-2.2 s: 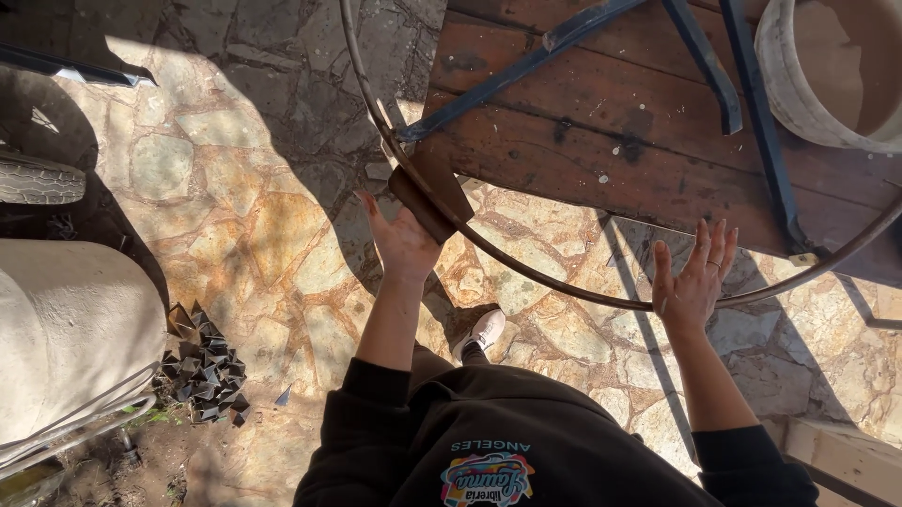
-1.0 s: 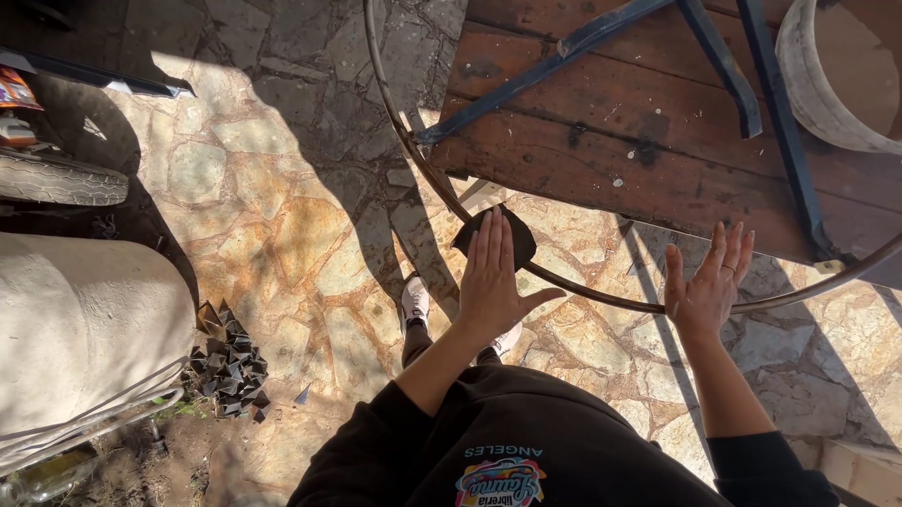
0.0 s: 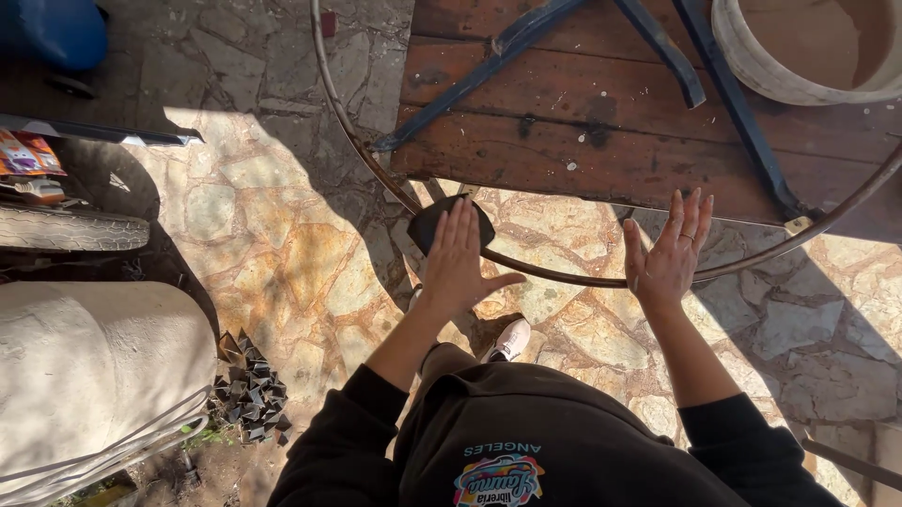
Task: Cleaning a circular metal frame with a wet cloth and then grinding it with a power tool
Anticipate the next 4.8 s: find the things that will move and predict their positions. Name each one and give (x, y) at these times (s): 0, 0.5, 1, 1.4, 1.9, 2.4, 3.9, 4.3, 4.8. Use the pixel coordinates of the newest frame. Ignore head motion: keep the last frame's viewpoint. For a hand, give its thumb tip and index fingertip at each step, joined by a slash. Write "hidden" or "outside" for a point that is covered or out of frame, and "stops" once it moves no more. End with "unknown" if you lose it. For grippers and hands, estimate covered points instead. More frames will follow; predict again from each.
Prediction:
dark sandpaper sheet: (451, 227) (511, 257) (391, 198) (409, 220) (490, 270) (413, 244) (786, 34) stops
left hand: (529, 290)/(478, 217) (557, 323)/(526, 242) (481, 240)/(419, 244) (501, 257)/(445, 256) (594, 290)/(534, 287) (543, 276)/(489, 258) (898, 117)/(901, 30) (796, 229)/(745, 180) outside
right hand: (624, 222)/(675, 193) (626, 224)/(677, 194) (639, 225)/(681, 194) (638, 226)/(685, 194) (655, 261)/(680, 203) (655, 274)/(677, 213) outside outside outside

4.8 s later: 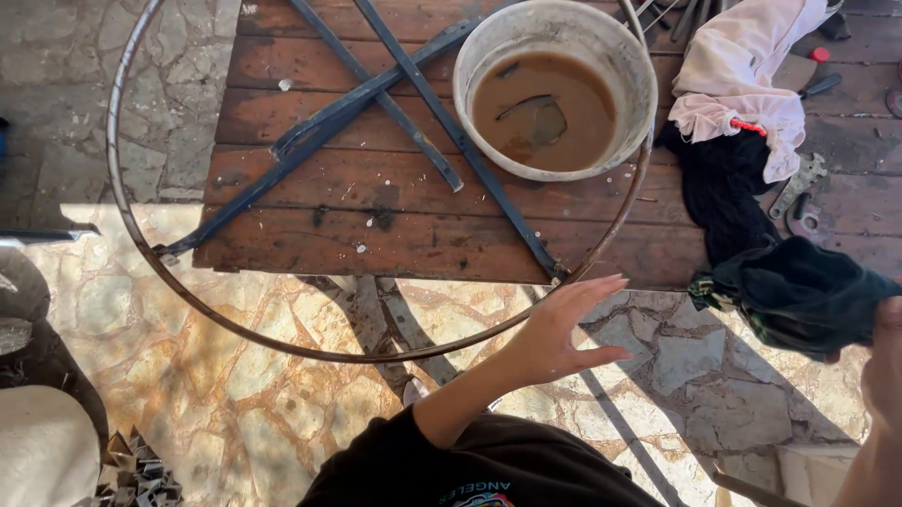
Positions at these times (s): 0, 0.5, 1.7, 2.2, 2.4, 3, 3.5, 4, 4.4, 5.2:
dark teal cloth with green print: (796, 293) (560, 448) (464, 324) (414, 356) (291, 351) (452, 327) (387, 360) (154, 327) (206, 318) (148, 271)
left hand: (625, 364)/(626, 286) (574, 444)/(579, 434) (242, 310)/(196, 306) (247, 311)/(213, 306) (240, 311)/(205, 308) (232, 309)/(208, 305) (241, 310)/(207, 308) (189, 323)/(171, 311) (313, 349)/(296, 339) (170, 268)/(184, 258)
right hand: (880, 301)/(867, 285) (577, 471)/(576, 432) (504, 344)/(503, 313) (429, 373)/(425, 342) (303, 366)/(312, 336) (543, 328)/(526, 298) (420, 374)/(423, 343) (223, 336)/(245, 303) (365, 302)/(398, 281) (382, 306)/(407, 289)

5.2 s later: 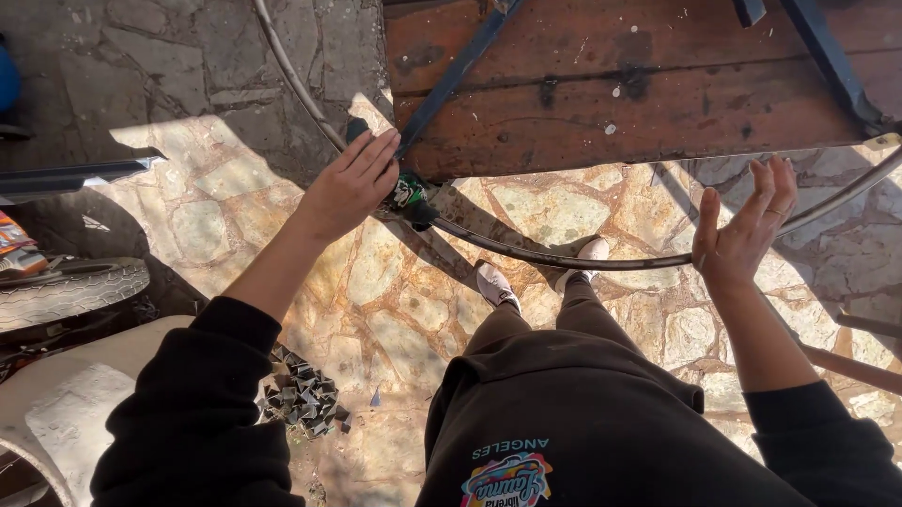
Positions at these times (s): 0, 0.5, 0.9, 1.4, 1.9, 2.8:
dark teal cloth with green print: (395, 186) (455, 228) (589, 244) (425, 215) (456, 212) (609, 237)
left hand: (385, 179)/(397, 164) (496, 235)/(493, 246) (652, 264)/(662, 244) (393, 196)/(406, 184) (477, 233)/(481, 212) (703, 277)/(755, 240)
right hand: (714, 190)/(748, 164) (703, 194)/(741, 165) (733, 204)/(743, 174) (728, 205)/(750, 174) (737, 205)/(752, 170) (837, 186)/outside

